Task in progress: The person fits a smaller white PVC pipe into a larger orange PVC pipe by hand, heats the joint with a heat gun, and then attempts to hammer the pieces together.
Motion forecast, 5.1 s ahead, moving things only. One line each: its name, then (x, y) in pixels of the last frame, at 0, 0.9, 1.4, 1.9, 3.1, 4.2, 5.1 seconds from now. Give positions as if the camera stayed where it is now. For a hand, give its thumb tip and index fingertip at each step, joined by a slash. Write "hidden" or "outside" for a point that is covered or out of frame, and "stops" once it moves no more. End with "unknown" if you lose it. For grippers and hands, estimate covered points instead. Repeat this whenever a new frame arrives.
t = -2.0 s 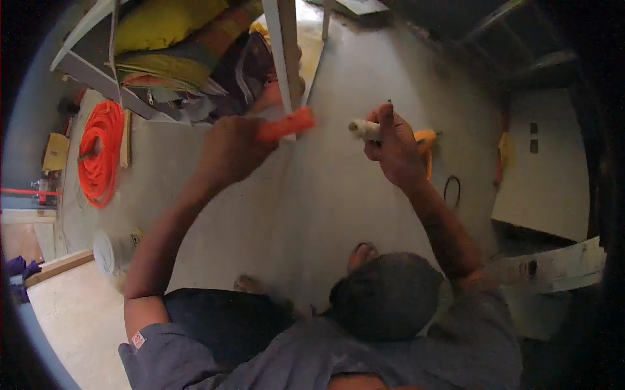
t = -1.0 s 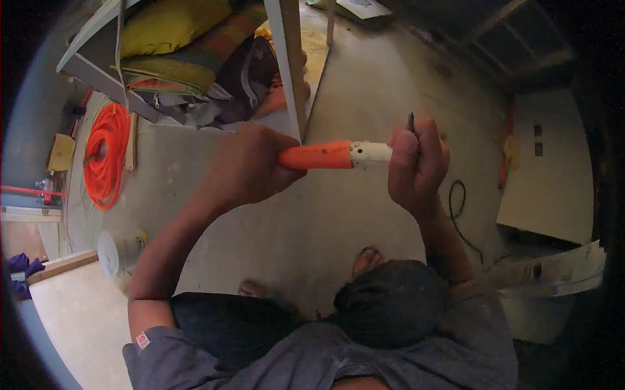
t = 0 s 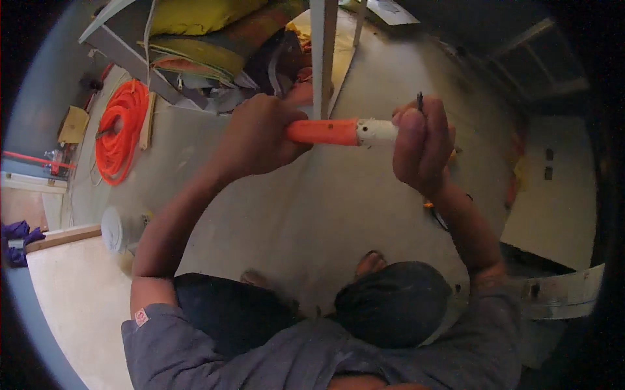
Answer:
short orange PVC pipe: (298, 132) (288, 104) outside (250, 7) (265, 49) (321, 107) (347, 119)
short white PVC pipe: (383, 134) (371, 100) hidden outside (332, 13) (442, 54) (458, 107)
thin dark metal rod: (420, 106) (399, 61) outside outside hidden (498, 53) hidden
left hand: (305, 137)/(296, 132) (287, 107)/(285, 98) outside outside/(223, 14) (270, 62)/(264, 57) (333, 152)/(324, 141) (352, 137)/(347, 131)
right hand: (405, 112)/(412, 119) (396, 65)/(393, 81) unknown

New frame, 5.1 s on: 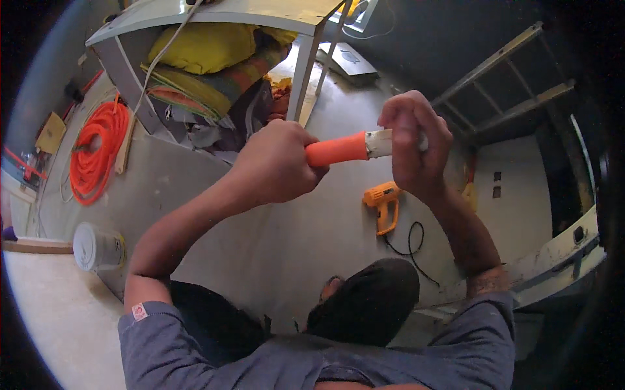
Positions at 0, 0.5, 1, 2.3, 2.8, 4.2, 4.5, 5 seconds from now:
short orange PVC pipe: (314, 155) (304, 132) (316, 155) (292, 133) (308, 158) (300, 128) (293, 121) (300, 149)
short white PVC pipe: (387, 142) (367, 131) (377, 125) (347, 124) (369, 155) (367, 130) (351, 126) (367, 129)
thin dark metal rod: hidden hidden (410, 139) (360, 109) hidden hidden hidden (394, 145)
left hand: (318, 168)/(314, 164) (302, 132)/(300, 127) (330, 184)/(308, 176) (288, 146)/(286, 140) (324, 184)/(303, 179) (289, 124)/(287, 123) (284, 123)/(281, 119) (311, 175)/(294, 174)
right hand: (400, 112)/(390, 118) (379, 103)/(367, 111) (380, 144)/(379, 87) (348, 127)/(358, 117) (367, 186)/(362, 140) (383, 112)/(370, 115) (365, 107)/(353, 110) (369, 121)/(369, 104)

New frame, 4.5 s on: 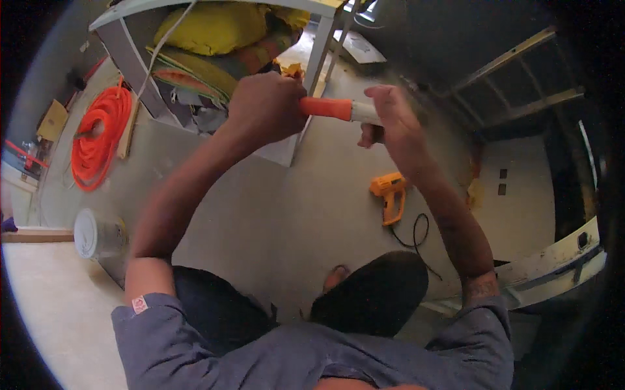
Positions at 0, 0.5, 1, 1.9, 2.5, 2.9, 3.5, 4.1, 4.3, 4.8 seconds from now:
short orange PVC pipe: (306, 105) (314, 134) (305, 106) (294, 97) (309, 106) (306, 99) (306, 98) (323, 121) (325, 99) (307, 74)
short white PVC pipe: (367, 113) (386, 117) (371, 103) (365, 96) (382, 80) (377, 82) (375, 101) (386, 113) (396, 77) (401, 73)
thin dark metal rod: hidden (412, 135) (400, 115) (382, 74) hidden hidden hidden hidden hidden hidden
left hand: (297, 107)/(293, 103) (324, 161)/(307, 159) (303, 108)/(303, 100) (300, 106)/(289, 101) (332, 124)/(313, 129) (317, 113)/(301, 114) (299, 99)/(299, 91) (321, 131)/(317, 130) (325, 106)/(313, 102) (298, 61)/(283, 65)
right hand: (383, 94)/(369, 97) (387, 108)/(389, 91) (376, 76)/(387, 98) (381, 74)/(371, 92) (375, 72)/(384, 58) (378, 58)/(379, 56) (383, 79)/(373, 89) (393, 90)/(383, 85) (399, 48)/(394, 42) (405, 47)/(396, 52)

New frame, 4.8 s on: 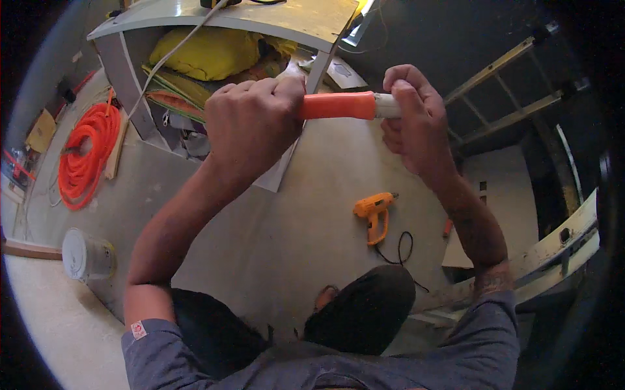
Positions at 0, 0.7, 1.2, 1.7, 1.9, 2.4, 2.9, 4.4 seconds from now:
short orange PVC pipe: (307, 106) (308, 102) (320, 126) (313, 127) (313, 130) (307, 116) (320, 146) (297, 99)
short white PVC pipe: (390, 105) (386, 104) (400, 134) (394, 126) (382, 123) (392, 115) (417, 146) (342, 50)
left hand: (298, 94)/(286, 97) (312, 85)/(284, 96) (311, 110)/(307, 114) (317, 127)/(310, 125) (318, 125)/(312, 120) (317, 96)/(297, 106) (334, 137)/(319, 140) (332, 105)/(313, 101)
right hand: (394, 82)/(386, 86) (391, 80)/(383, 91) (414, 111)/(404, 116) (414, 107)/(405, 108) (396, 101)/(393, 100) (413, 89)/(400, 97) (437, 126)/(429, 121) outside/(434, 8)

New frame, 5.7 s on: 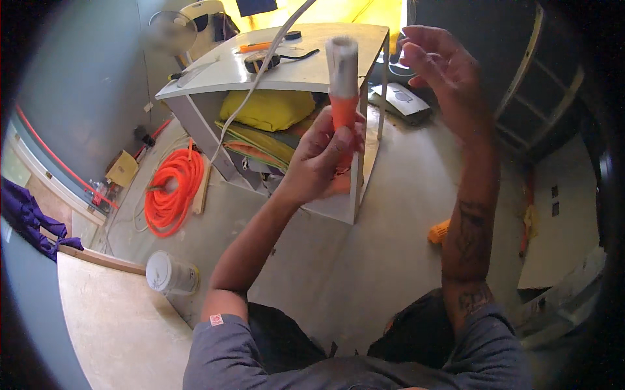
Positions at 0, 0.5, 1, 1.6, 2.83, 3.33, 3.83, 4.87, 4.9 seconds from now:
short orange PVC pipe: (344, 129) (311, 114) (330, 119) (345, 136) (342, 133) (351, 142) (347, 126) (346, 137) (345, 135)
short white PVC pipe: (343, 70) (374, 99) (383, 89) (384, 100) (397, 89) (406, 96) (381, 95) stops
thin dark metal rod: hidden (407, 114) hidden hidden hidden hidden (367, 75) hidden hidden
left hand: (341, 125)/(355, 121) (330, 122)/(321, 96) (327, 129)/(318, 105) (360, 143)/(335, 139) (357, 144)/(334, 131) (364, 156)/(345, 150) (349, 140)/(338, 115) (354, 135)/(351, 151) (351, 134)/(352, 150)
right hand: (406, 50)/(405, 37) (420, 50)/(396, 57) (371, 58)/(378, 85) (366, 79)/(377, 84) (400, 54)/(394, 77) (394, 66)/(392, 63) (376, 71)/(378, 89) (374, 76)/(379, 90) (371, 76)/(375, 89)

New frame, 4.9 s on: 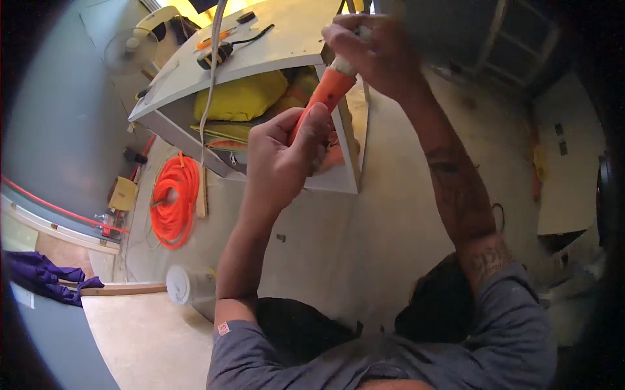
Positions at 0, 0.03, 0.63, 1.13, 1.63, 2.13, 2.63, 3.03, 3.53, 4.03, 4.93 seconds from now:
short orange PVC pipe: (312, 113) (311, 111) (313, 104) (310, 104) (309, 114) (290, 117) (284, 125) (168, 185) (89, 247) hidden (31, 239)
short white PVC pipe: (349, 58) (345, 58) (349, 55) (346, 56) (345, 58) (321, 65) (314, 67) (162, 137) (81, 212) hidden (29, 242)
thin dark metal rod: hidden hidden hidden (325, 38) (321, 36) (349, 64) (304, 46) hidden hidden hidden hidden
left hand: (319, 109)/(325, 126) (316, 108)/(325, 125) (318, 114)/(297, 99) (326, 113)/(302, 115) (319, 112)/(312, 119) (282, 110)/(295, 116) (286, 114)/(300, 123) (104, 179)/(118, 165) (80, 237)/(96, 234) unknown
right hand: (327, 35)/(340, 49) (324, 35)/(335, 49) (338, 36)/(347, 49) (335, 36)/(344, 52) (329, 28)/(342, 50) (317, 38)/(325, 65) (298, 41)/(329, 68) outside/(377, 13) (272, 264)/(295, 249) (236, 172)/(253, 186) (111, 134)/(115, 134)

